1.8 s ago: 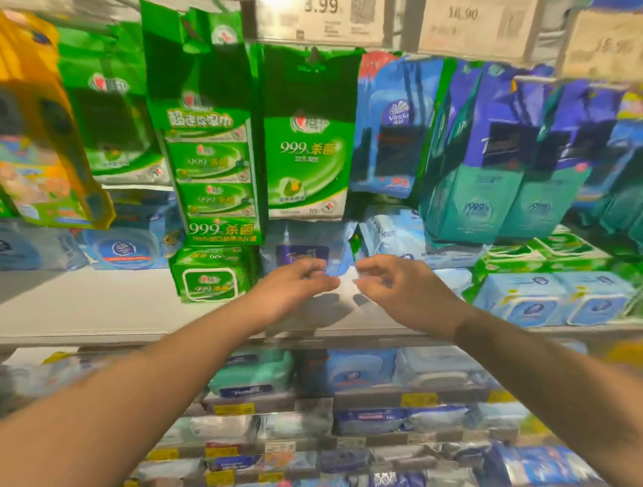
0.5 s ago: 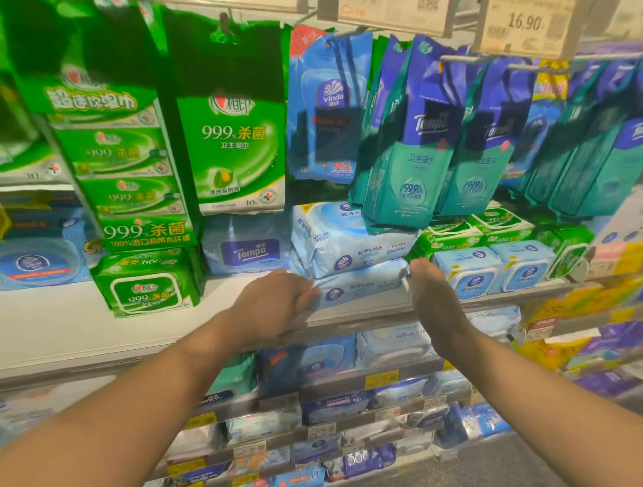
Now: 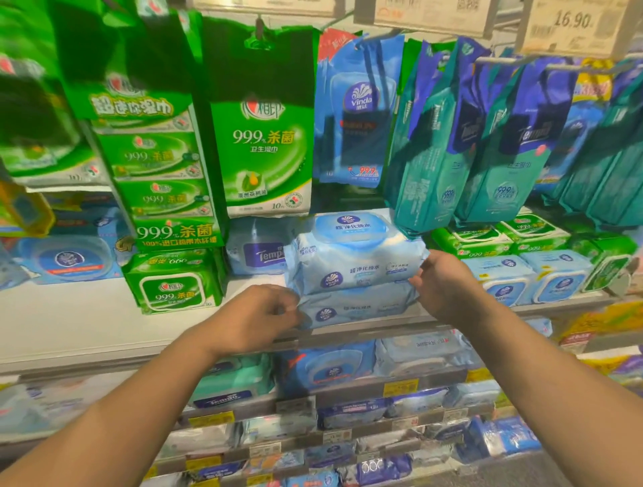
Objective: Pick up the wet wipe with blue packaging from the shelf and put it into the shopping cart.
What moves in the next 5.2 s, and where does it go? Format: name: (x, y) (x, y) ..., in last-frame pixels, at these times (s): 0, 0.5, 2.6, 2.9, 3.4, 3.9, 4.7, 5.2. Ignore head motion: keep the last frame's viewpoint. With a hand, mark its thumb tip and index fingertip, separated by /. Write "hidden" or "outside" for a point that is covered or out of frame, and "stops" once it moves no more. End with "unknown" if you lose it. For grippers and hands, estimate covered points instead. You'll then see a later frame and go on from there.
large light-blue Vinda wet wipe packs: (354, 269) (358, 269) hidden hidden hidden hidden outside outside
left hand: (307, 314)/(283, 323) (302, 245)/(316, 268) unknown
right hand: (411, 258)/(396, 254) (381, 246)/(368, 242) unknown

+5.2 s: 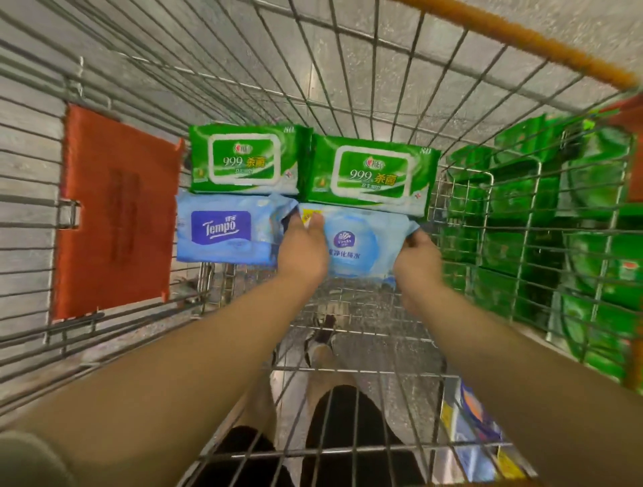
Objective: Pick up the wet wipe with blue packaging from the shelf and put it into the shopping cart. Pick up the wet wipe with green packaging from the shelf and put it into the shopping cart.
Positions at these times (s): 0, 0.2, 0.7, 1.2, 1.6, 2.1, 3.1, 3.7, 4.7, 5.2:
large light-blue Vinda wet wipe packs: (354, 243) (357, 242) (366, 261) stops
left hand: (315, 214)/(297, 211) (323, 217)/(294, 203) (364, 178)/(312, 128) unknown
right hand: (387, 239)/(383, 230) (395, 240)/(397, 233) (475, 200)/(466, 186) unknown

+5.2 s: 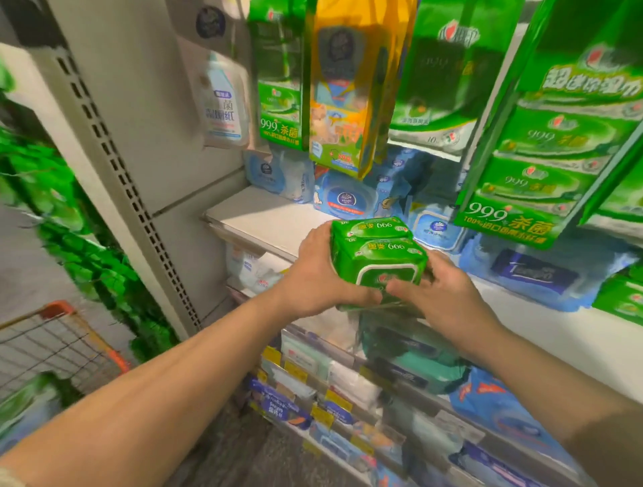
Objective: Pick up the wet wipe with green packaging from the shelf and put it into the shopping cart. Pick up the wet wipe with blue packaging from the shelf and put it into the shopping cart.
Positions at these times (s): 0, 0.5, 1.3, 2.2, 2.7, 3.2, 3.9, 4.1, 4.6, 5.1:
small green wet wipe packs with white-rimmed lid: (378, 261) (134, 291) outside (47, 366) (85, 363) (95, 369) stops
left hand: (392, 297)/(360, 224) (117, 343)/(114, 258) outside (12, 361)/(23, 367) (67, 364)/(67, 362) (72, 363)/(67, 371) (61, 356)/(51, 363) (36, 348)/(28, 355) outside outside
right hand: (385, 287)/(394, 252) (115, 339)/(174, 235) outside (15, 374)/(49, 339) (47, 359)/(82, 341) (54, 367)/(89, 345) (76, 349)/(86, 337) (50, 339)/(67, 333) outside outside

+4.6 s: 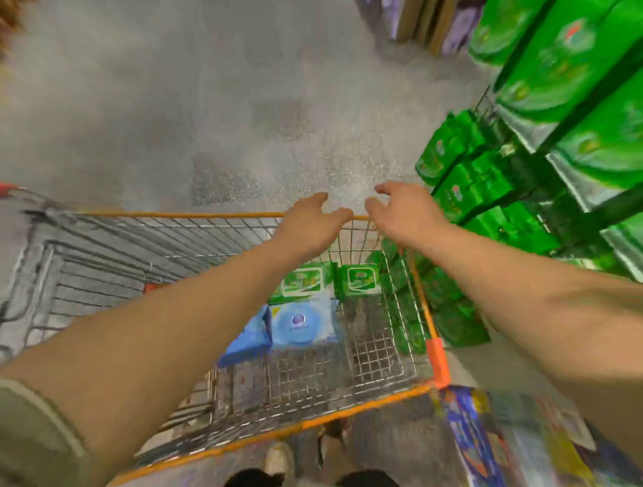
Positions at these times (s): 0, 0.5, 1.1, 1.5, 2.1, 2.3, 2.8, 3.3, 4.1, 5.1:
left hand: (350, 209)/(325, 192) (393, 204)/(355, 129) unknown
right hand: (366, 199)/(377, 188) (409, 159)/(453, 106) unknown

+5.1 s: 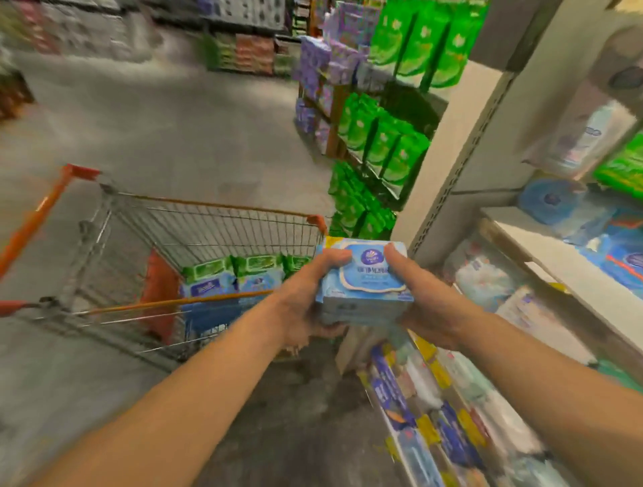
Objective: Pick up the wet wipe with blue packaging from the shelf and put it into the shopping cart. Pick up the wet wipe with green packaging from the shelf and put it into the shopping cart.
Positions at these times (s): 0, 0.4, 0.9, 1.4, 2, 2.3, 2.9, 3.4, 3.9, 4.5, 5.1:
small light-blue Vinda wet wipe packs: (364, 281) (289, 235) (294, 190) (304, 243) (308, 274) (305, 282) (304, 272) (302, 280) stops
left hand: (358, 259)/(368, 279) (282, 219)/(291, 239) (289, 186)/(294, 193) (304, 236)/(302, 246) (309, 261)/(304, 275) (303, 273)/(296, 285) (299, 262)/(297, 272) (294, 198)/(281, 208) (293, 142)/(284, 133) (414, 129)/(412, 119) (608, 171)/(602, 148)
right hand: (375, 248)/(347, 267) (293, 218)/(288, 231) (294, 186)/(292, 192) (301, 240)/(306, 243) (305, 272)/(313, 274) (303, 277)/(308, 280) (304, 268)/(306, 273) (301, 206)/(307, 207) (304, 143)/(315, 138) (443, 142)/(465, 134) outside

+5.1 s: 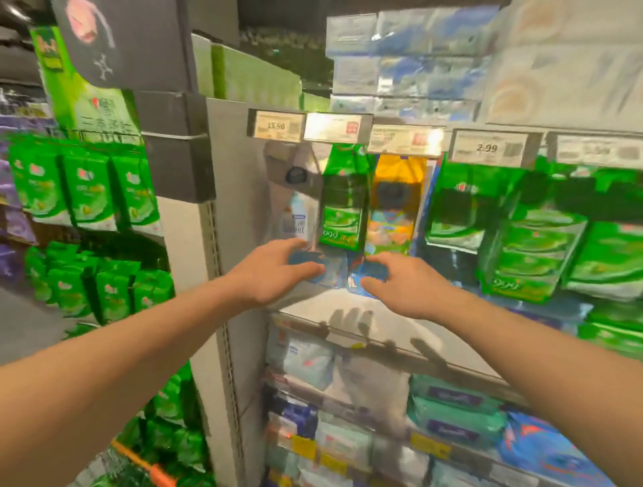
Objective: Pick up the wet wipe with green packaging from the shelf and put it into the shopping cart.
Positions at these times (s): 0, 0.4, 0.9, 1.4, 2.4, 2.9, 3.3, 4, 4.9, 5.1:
tall green mini wet wipe multipacks: (345, 198) (345, 198) (345, 198) (344, 196) (335, 202) (305, 202) (250, 256) outside outside outside
left hand: (323, 267)/(307, 242) (344, 229)/(333, 217) (338, 210)/(325, 204) (339, 201)/(339, 211) (333, 196)/(333, 196) (303, 218)/(306, 209) (268, 274)/(264, 263) outside outside outside
right hand: (364, 278)/(366, 261) (347, 241)/(355, 222) (339, 225)/(362, 212) (345, 213)/(353, 215) (334, 212)/(339, 200) (306, 226)/(312, 214) (271, 277)/(273, 265) outside outside outside

